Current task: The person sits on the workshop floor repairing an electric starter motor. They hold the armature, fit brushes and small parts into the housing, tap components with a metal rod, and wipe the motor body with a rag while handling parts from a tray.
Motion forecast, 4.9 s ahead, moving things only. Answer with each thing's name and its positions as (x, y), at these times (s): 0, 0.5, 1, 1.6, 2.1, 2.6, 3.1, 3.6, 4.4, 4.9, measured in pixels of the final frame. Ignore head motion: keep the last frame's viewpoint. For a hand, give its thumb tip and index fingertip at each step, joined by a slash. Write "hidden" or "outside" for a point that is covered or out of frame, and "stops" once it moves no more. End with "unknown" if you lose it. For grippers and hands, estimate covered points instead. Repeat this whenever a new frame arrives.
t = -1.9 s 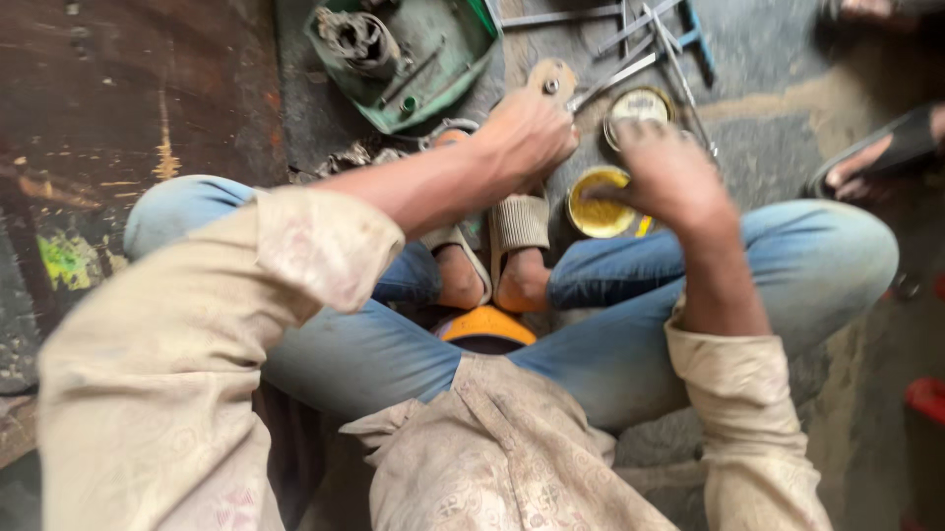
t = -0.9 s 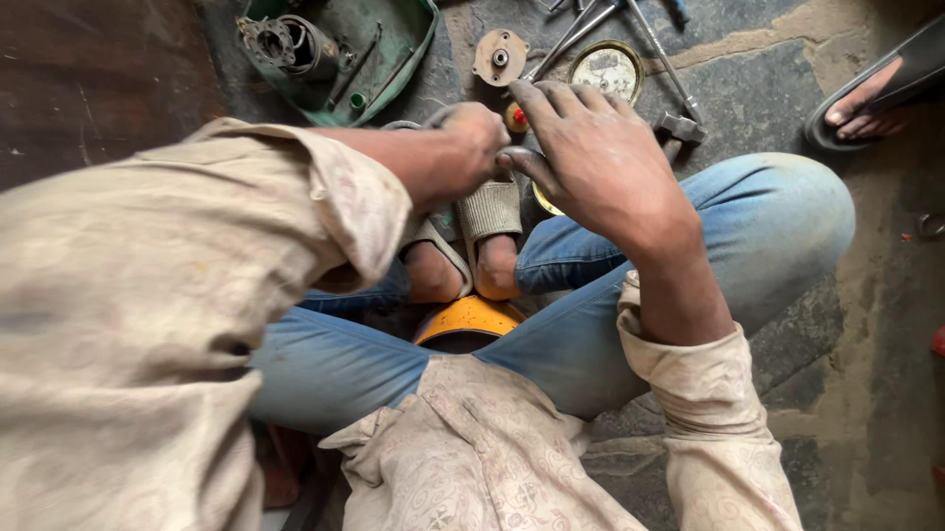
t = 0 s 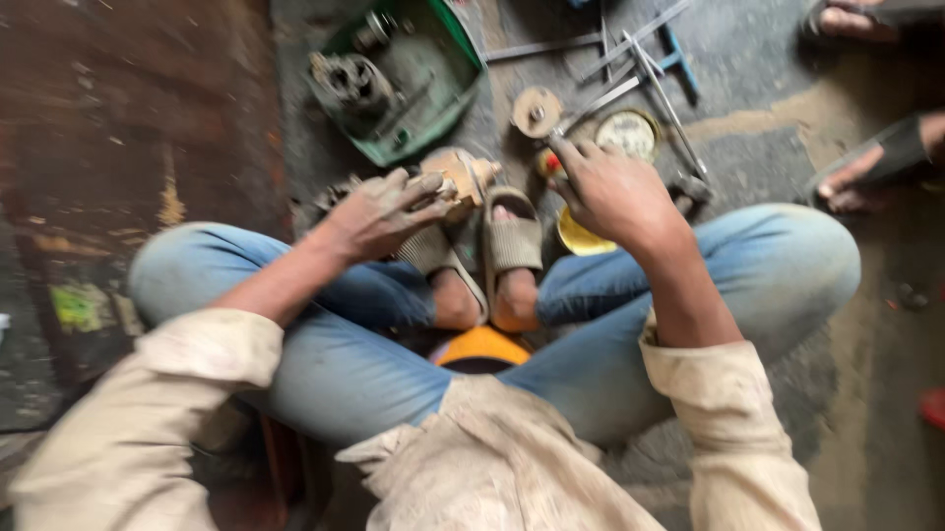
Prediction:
starter motor assembly with armature and solenoid: (455, 180) (474, 175) (491, 191) (502, 202) (499, 208) (486, 178) (492, 169) stops
left hand: (413, 220)/(441, 206) (432, 214)/(450, 196) (442, 216)/(472, 209) (457, 228)/(481, 223) (455, 228)/(478, 225) (446, 204)/(468, 183) stops
right hand: (551, 185)/(555, 140) (535, 160)/(543, 149) (453, 45)/(454, 36) outside (430, 31)/(420, 10) (495, 163)/(492, 157) (478, 188)/(482, 183) (490, 194)/(495, 190) (482, 190)/(487, 198) (490, 180)/(493, 202)

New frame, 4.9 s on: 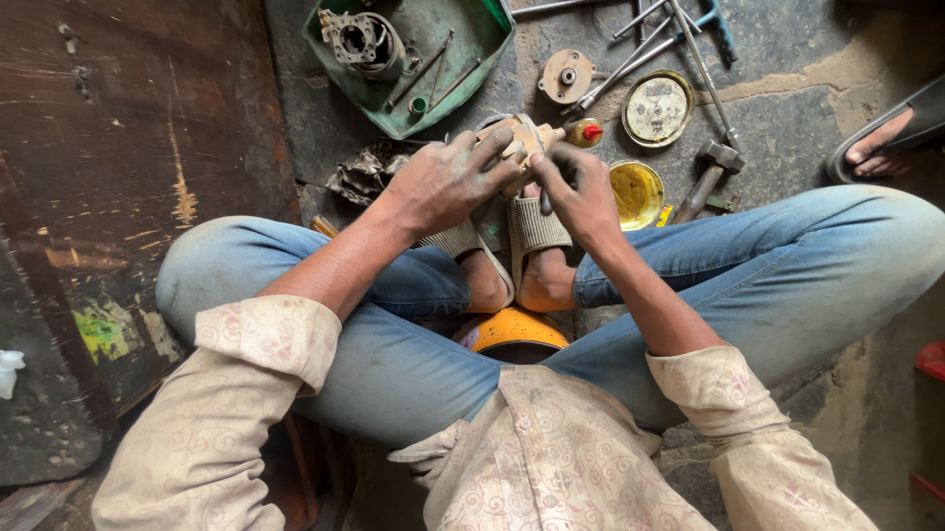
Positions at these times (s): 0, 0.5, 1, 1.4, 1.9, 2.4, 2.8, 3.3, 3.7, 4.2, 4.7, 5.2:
left hand: (489, 181)/(513, 156) (490, 182)/(514, 159) (489, 182)/(513, 159) (490, 181)/(512, 158) (493, 184)/(518, 161) (497, 182)/(517, 155) (497, 182)/(520, 151) (499, 185)/(518, 155) (499, 184)/(520, 155) (499, 184)/(519, 155) (490, 182)/(514, 151) (503, 198)/(506, 129)
right hand: (536, 157)/(536, 180) (555, 137)/(547, 191) (554, 139)/(542, 179) (555, 138)/(551, 195) (550, 140)/(538, 184) (533, 160)/(537, 167) (535, 159)/(535, 162) (535, 158)/(540, 158) (535, 161)/(540, 166) (531, 167)/(528, 165) (581, 129)/(575, 132) (570, 119)/(565, 106)

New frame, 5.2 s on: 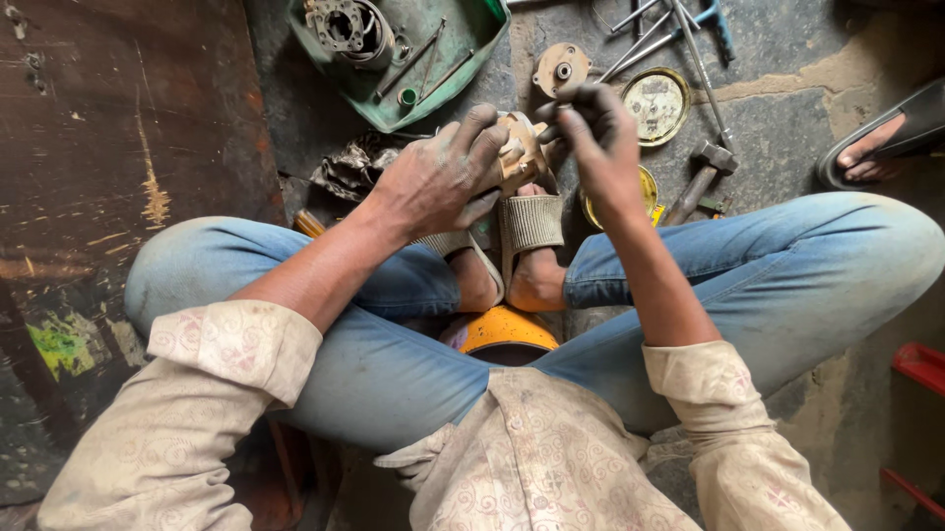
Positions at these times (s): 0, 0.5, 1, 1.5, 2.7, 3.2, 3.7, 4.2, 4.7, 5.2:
steel T-handle socket wrench: (636, 47) (636, 47) (636, 47) (636, 47) (636, 47) (629, 55) (641, 41) (646, 10) (678, 11) (595, 86)
left hand: (495, 198)/(499, 128) (505, 192)/(488, 117) (505, 193)/(493, 111) (501, 192)/(497, 103) (498, 194)/(482, 113) (499, 195)/(482, 118) (500, 198)/(501, 122) (494, 189)/(497, 120) (497, 187)/(488, 115) (497, 187)/(488, 113)
right hand: (566, 118)/(561, 104) (512, 124)/(512, 117) (512, 128)/(512, 123) (505, 114)/(518, 134) (497, 106)/(491, 116) (622, 17)/(639, 22) (623, 22)/(621, 27) outside (664, 9)/outside (605, 79)/(600, 57)

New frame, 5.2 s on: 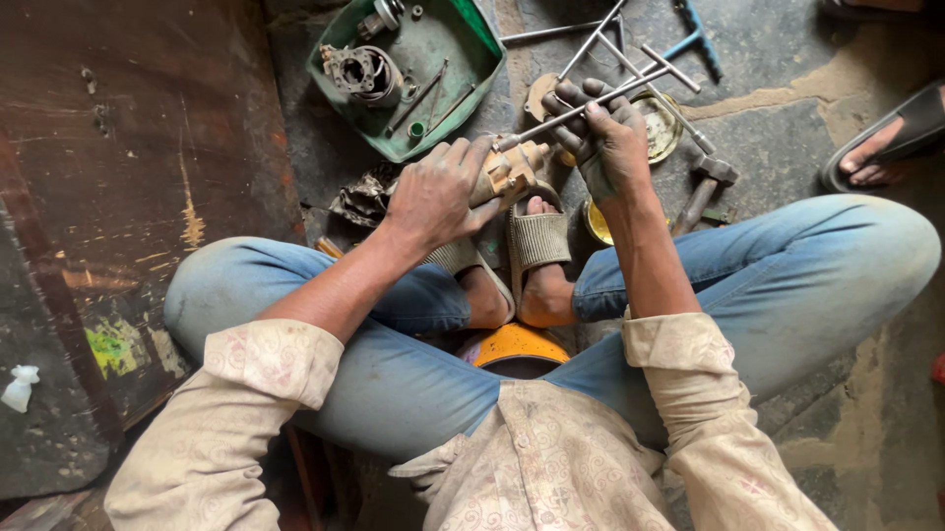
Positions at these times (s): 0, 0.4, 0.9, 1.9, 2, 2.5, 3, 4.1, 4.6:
steel T-handle socket wrench: (585, 108) (576, 104) (578, 104) (591, 83) (602, 86) (585, 91) (580, 95) (617, 114) (598, 125)
left hand: (498, 204)/(485, 137) (500, 208)/(485, 139) (498, 210)/(481, 141) (503, 209)/(497, 131) (505, 206)/(498, 132) (504, 206)/(495, 132) (489, 211)/(470, 159) stops
right hand: (594, 101)/(589, 82) (580, 95)/(574, 85) (569, 94)/(563, 98) (649, 72)/(555, 83) (670, 69)/(572, 91) (666, 25)/outside (673, 7)/outside (749, 22)/outside (722, 36)/(728, 46)

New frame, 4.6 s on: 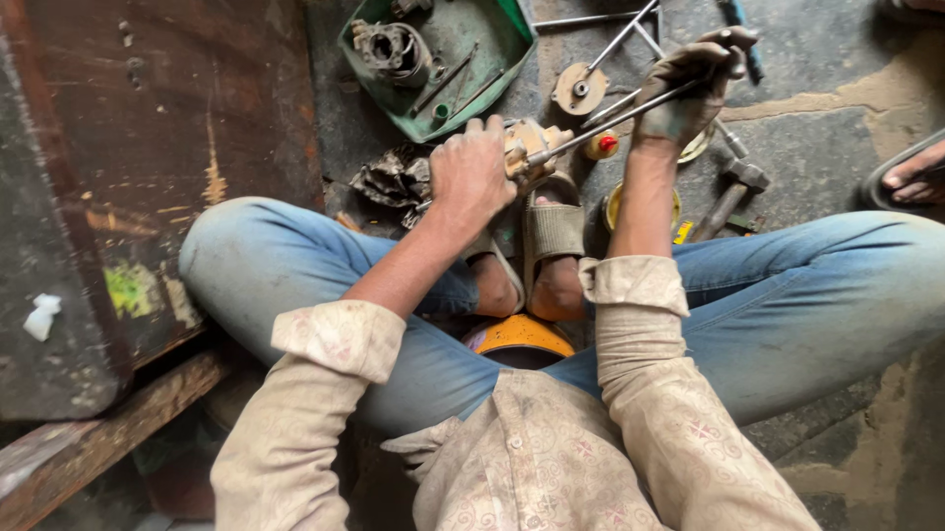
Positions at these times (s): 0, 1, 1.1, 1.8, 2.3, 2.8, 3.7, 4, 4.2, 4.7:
starter motor assembly with armature and solenoid: (524, 150) (523, 148) (523, 149) (526, 150) (525, 150) (518, 150) (497, 181) (493, 182) (518, 178) (530, 172)
steel T-handle socket wrench: (623, 117) (615, 114) (616, 114) (631, 114) (624, 123) (617, 113) (664, 66) (667, 96) stops
dirty patterned rag: (390, 180) (390, 180) (390, 180) (390, 180) (390, 180) (390, 180) (390, 180) (390, 180) (390, 180) (407, 196)
left hand: (507, 184)/(490, 139) (513, 189)/(491, 139) (512, 189)/(492, 139) (520, 179)/(502, 132) (515, 170)/(504, 132) (507, 164)/(495, 125) (464, 173)/(490, 174) (476, 177)/(516, 187) (512, 183)/(566, 202) (450, 176)/(391, 182)
right hand: (763, 29)/(768, 40) (742, 8)/outside (736, 25)/(736, 11) outside/(721, 12) (708, 48)/(783, 40) (730, 42)/(760, 31) (693, 49)/(700, 49) (550, 98)/(496, 105) (555, 76)/(499, 96) (578, 26)/(516, 71)

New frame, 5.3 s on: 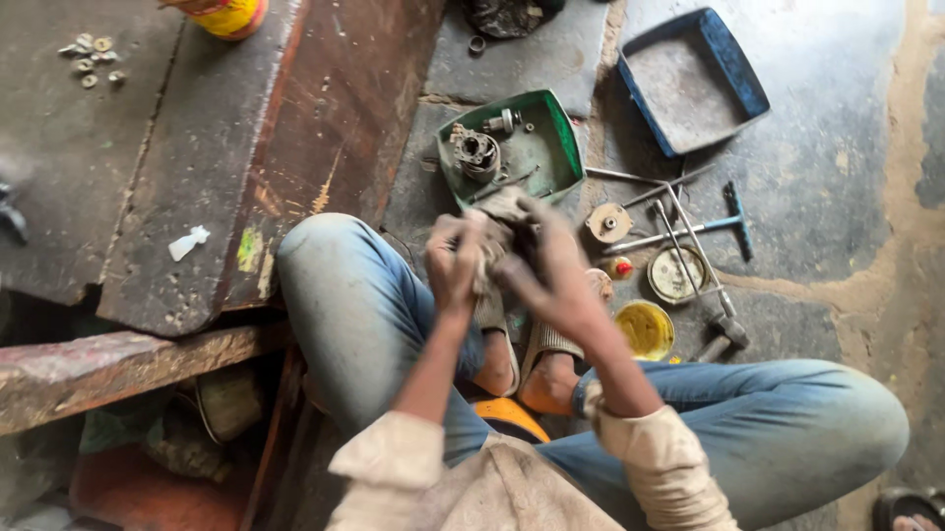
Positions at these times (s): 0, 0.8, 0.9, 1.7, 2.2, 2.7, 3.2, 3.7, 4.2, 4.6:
dirty patterned rag: (498, 236) (492, 309) (483, 308) (494, 320) (516, 291) (522, 273) (431, 257) (466, 232) (472, 276) (548, 280)
cylindrical motor housing with brush holder: (475, 153) (473, 151) (473, 151) (424, 125) (358, 177) (368, 178) (432, 185) (454, 174) (447, 181) (468, 183)
left hand: (469, 209)/(481, 232) (513, 151)/(458, 135) (509, 153)/(459, 136) (348, 109)/(445, 93) (294, 155)/(383, 124) (307, 163)/(396, 133) (409, 195)/(456, 166) (447, 187)/(474, 164) (458, 193)/(475, 160) (477, 234)/(487, 166)
right hand: (510, 263)/(533, 214) (492, 342)/(501, 316) (492, 346)/(501, 323) (496, 323)/(495, 303) (523, 297)/(525, 271) (550, 301)/(538, 274) (445, 257)/(437, 239) (471, 249)/(481, 212) (483, 271)/(481, 249) (507, 314)/(491, 288)

